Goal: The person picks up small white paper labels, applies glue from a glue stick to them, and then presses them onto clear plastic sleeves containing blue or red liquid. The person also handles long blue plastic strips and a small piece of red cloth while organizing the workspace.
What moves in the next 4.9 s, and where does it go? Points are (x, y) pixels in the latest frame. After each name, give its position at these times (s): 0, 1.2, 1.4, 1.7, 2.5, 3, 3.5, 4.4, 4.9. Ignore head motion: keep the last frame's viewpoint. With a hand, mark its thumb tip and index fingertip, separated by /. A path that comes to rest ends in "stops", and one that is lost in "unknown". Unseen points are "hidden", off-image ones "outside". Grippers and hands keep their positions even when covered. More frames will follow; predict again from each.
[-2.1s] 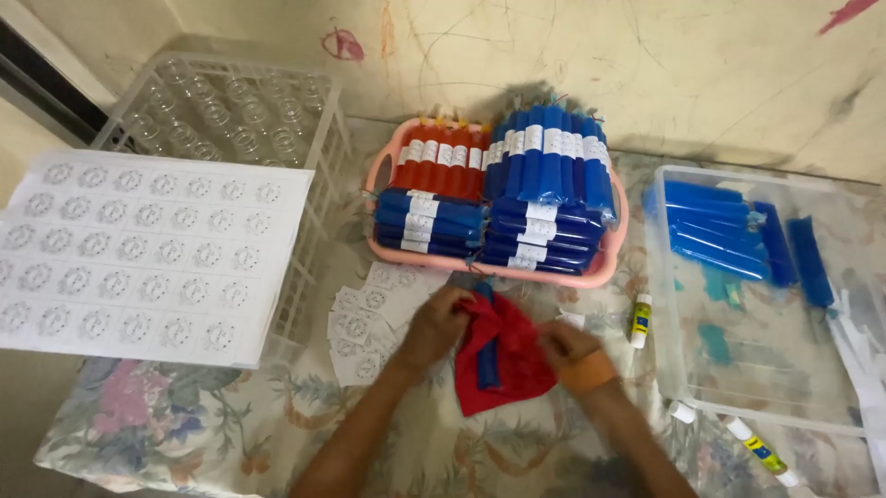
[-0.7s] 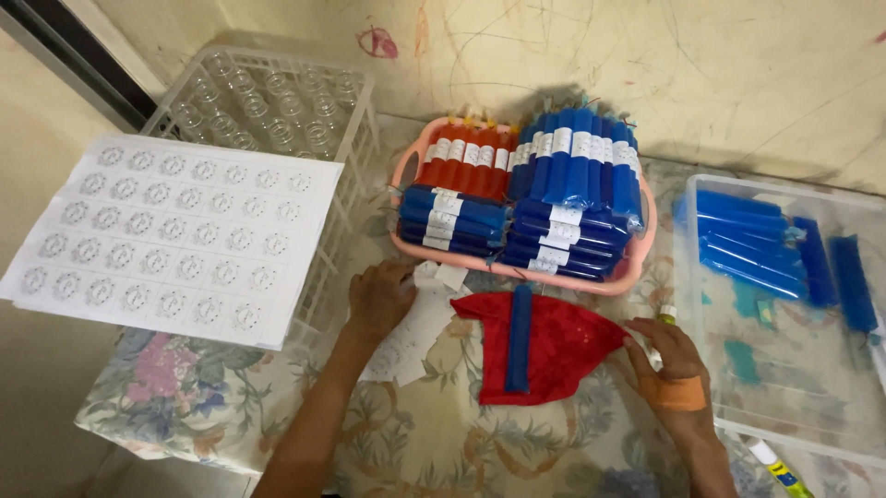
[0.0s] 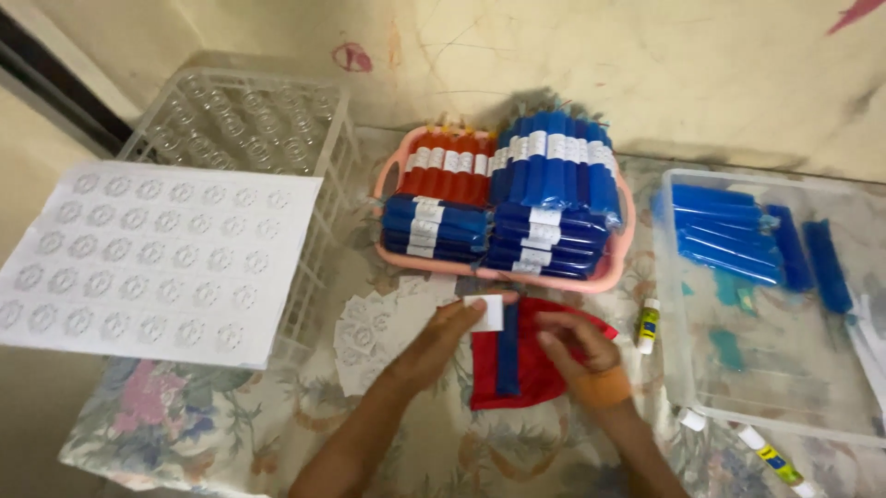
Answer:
small white paper label: (485, 313) (554, 319) (551, 320) (563, 298) (531, 281) (532, 281) (529, 275) (546, 281) (554, 281)
yellow and white glue stick: (648, 325) (648, 325) (648, 325) (648, 325) (632, 312) (633, 297) (618, 301) (592, 310) (601, 302)
left hand: (484, 302)/(514, 296) (530, 318)/(533, 333) (537, 310)/(537, 306) (552, 304)/(559, 293) (524, 289)/(524, 290) (526, 287)/(531, 279) (523, 280)/(532, 267) (541, 288)/(567, 257) (543, 289)/(567, 254)
right hand: (544, 340)/(541, 320) (576, 331)/(579, 324) (568, 325)/(576, 321) (554, 312)/(554, 291) (617, 323)/(636, 289) (630, 309)/(648, 273) (605, 307)/(630, 286) (567, 324)/(605, 305) (578, 314)/(612, 293)

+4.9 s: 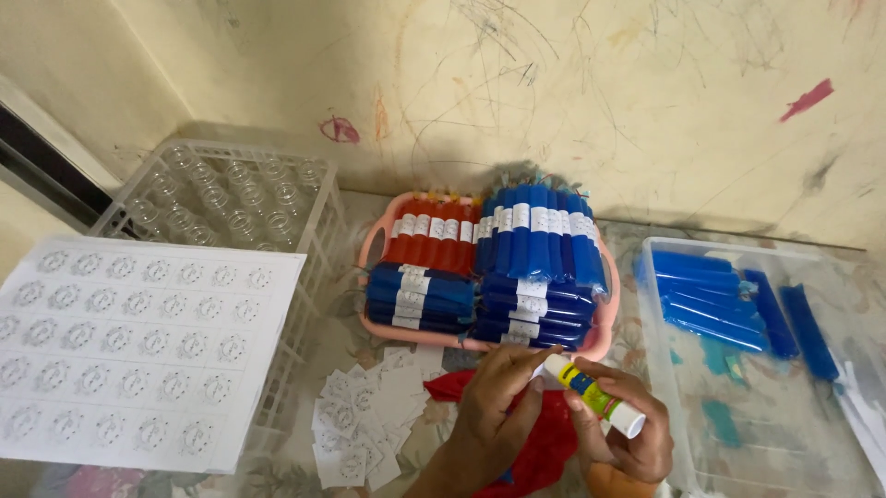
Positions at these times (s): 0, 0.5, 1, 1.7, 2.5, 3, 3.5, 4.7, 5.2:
small white paper label: (545, 373) (539, 378) (544, 371) (535, 355) (533, 354) (531, 349) (544, 357) stops
yellow and white glue stick: (594, 394) (585, 409) (603, 391) (585, 388) (581, 389) (552, 398) (564, 395) (587, 384) (574, 390)
left hand: (534, 382)/(557, 345) (536, 385)/(561, 351) (532, 374)/(563, 358) (525, 359)/(539, 338) (524, 358)/(536, 338) (511, 353)/(544, 332) (490, 349)/(557, 348) (527, 364)/(543, 343) (529, 367)/(546, 343)
right hand: (570, 403)/(604, 382) (559, 416)/(592, 392) (575, 392)/(616, 375) (560, 380)/(595, 371) (562, 378)/(606, 380) (531, 397)/(548, 379) (542, 394)/(567, 377) (567, 385)/(592, 365) (553, 390)/(580, 372)

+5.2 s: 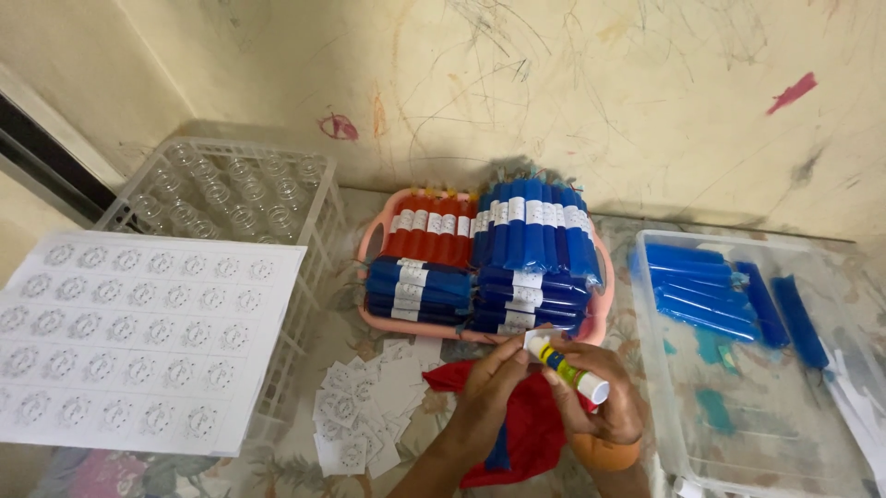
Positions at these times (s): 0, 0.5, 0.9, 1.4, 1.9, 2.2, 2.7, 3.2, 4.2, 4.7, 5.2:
small white paper label: (539, 342) (538, 352) (540, 347) (537, 347) (527, 333) (538, 337) (537, 338) (538, 352) (547, 364) (537, 344) (536, 339)
yellow and white glue stick: (568, 369) (574, 366) (588, 359) (588, 357) (562, 367) (555, 372) (567, 364) (573, 364) (586, 365) (585, 363) (565, 372)
left hand: (525, 352)/(542, 330) (530, 357)/(550, 336) (524, 352)/(537, 332) (522, 348)/(538, 330) (509, 340)/(513, 322) (486, 332)/(545, 319) (486, 334)/(545, 324) (533, 357)/(556, 335) (537, 361)/(560, 342) (524, 349)/(542, 324) (519, 347)/(532, 324)
right hand: (549, 376)/(575, 357) (555, 377)/(581, 354) (566, 364)/(593, 344) (568, 364)/(595, 345) (542, 369)/(559, 354) (535, 376)/(552, 357) (549, 372)/(568, 350) (556, 370)/(580, 353) (568, 372)/(591, 348) (567, 364)/(587, 349) (546, 373)/(563, 360)

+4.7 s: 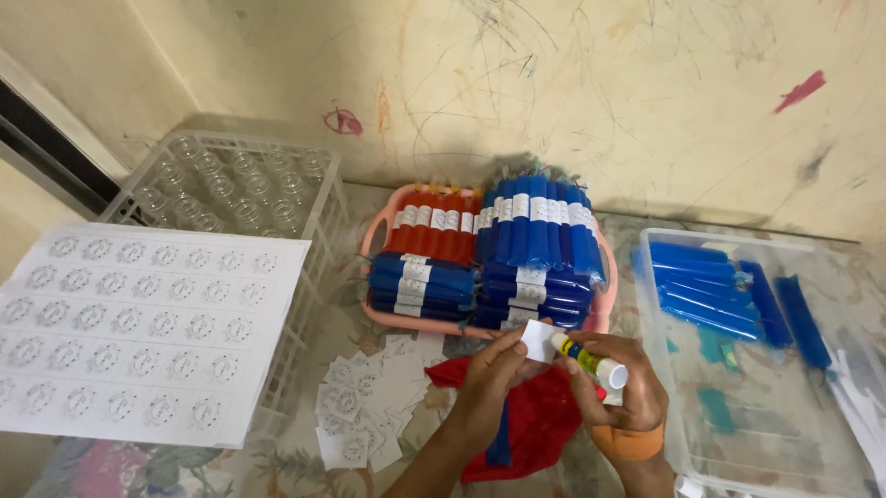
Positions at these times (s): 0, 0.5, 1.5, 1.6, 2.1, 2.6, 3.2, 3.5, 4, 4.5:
small white paper label: (539, 340) (538, 335) (541, 335) (540, 335) (542, 341) (536, 332) (511, 326) (508, 326) (510, 329) (513, 333)
yellow and white glue stick: (587, 360) (567, 368) (568, 364) (577, 360) (581, 359) (557, 367) (607, 338) (627, 345) (604, 390) (606, 379)
left hand: (526, 344)/(544, 320) (521, 343)/(533, 320) (484, 332)/(547, 320) (486, 331)/(551, 320) (490, 332)/(555, 325) (519, 339)/(535, 324) (489, 327)/(515, 308) (487, 326)/(507, 304) (489, 328)/(513, 310) (492, 332)/(517, 314)
right hand: (568, 360)/(589, 346) (548, 369)/(564, 356) (549, 367)/(570, 351) (557, 363)/(580, 346) (559, 364)/(585, 347) (539, 371)/(556, 356) (586, 351)/(602, 335) (611, 350)/(622, 338) (600, 405)/(614, 390) (608, 393)/(616, 378)

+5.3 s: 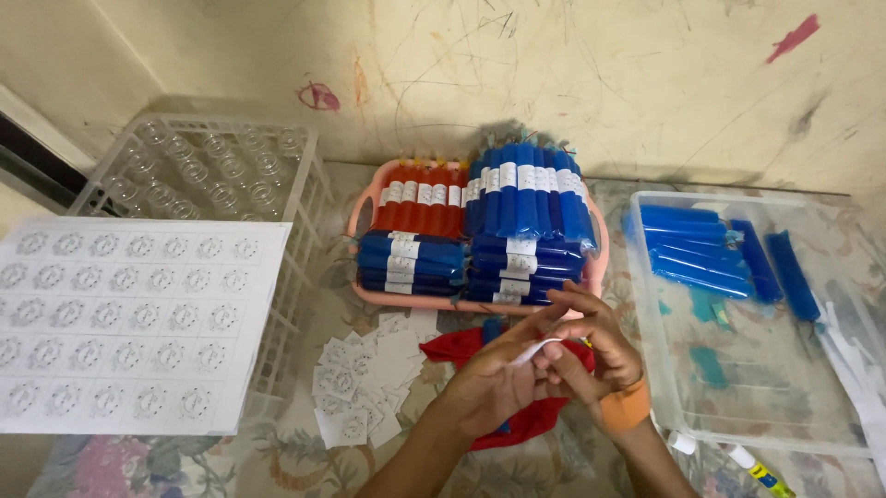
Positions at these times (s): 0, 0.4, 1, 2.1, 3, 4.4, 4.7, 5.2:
blue filled plastic sleeve: (493, 336) (493, 336) (493, 336) (493, 336) (493, 336) (493, 336) (488, 370) (500, 370)
small white paper label: (536, 350) (544, 336) (504, 357) (495, 359) (494, 361) (491, 360) (490, 356) (499, 353)
left hand: (541, 332)/(574, 310) (497, 308)/(529, 285) (489, 323)/(500, 312) (479, 356)/(478, 332) (480, 355)/(483, 345) (480, 371)/(481, 349) (475, 365)/(482, 348) (471, 356)/(482, 344)
right hand: (552, 344)/(552, 336) (561, 335)/(560, 335) (510, 351)/(515, 349) (501, 351)/(505, 355) (500, 358)/(509, 350) (500, 366)/(502, 349) (481, 353)/(494, 350) (492, 356)/(507, 347)

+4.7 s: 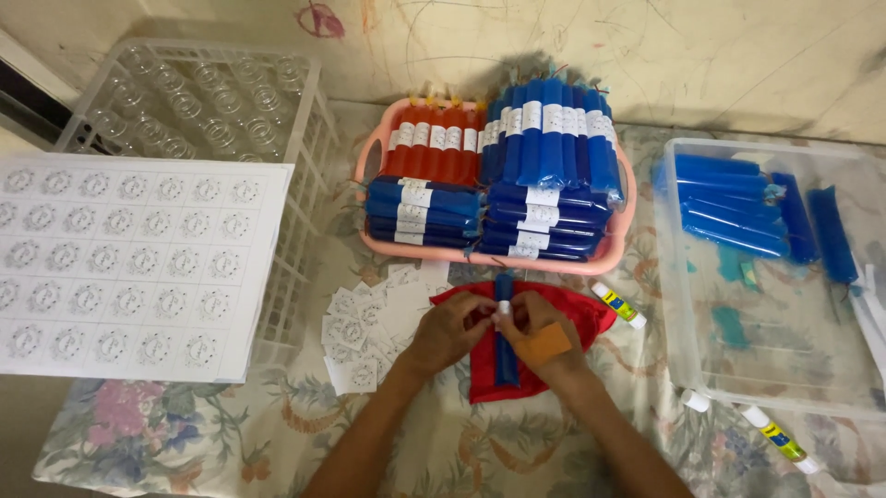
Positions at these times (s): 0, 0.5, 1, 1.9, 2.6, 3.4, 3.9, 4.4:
blue filled plastic sleeve: (505, 329) (515, 328) (540, 318) (564, 319) (568, 313) (555, 291) (564, 297) (560, 303)
small white paper label: (504, 313) (513, 309) hidden hidden (565, 305) (557, 289) (565, 295) (564, 297)
left hand: (487, 321)/(495, 304) (484, 312)/(496, 300) (517, 295)/(532, 276) (553, 300)/(569, 282) (555, 297)/(581, 286) (541, 280)/(556, 252) (548, 288)/(566, 270) (548, 290)/(564, 265)
right hand: (495, 309)/(508, 306) (505, 312)/(521, 303) (540, 295)/(519, 285) (568, 301)/(542, 299) (573, 311)/(546, 307) (545, 307)/(577, 275) (558, 319)/(564, 265) (562, 317)/(550, 284)

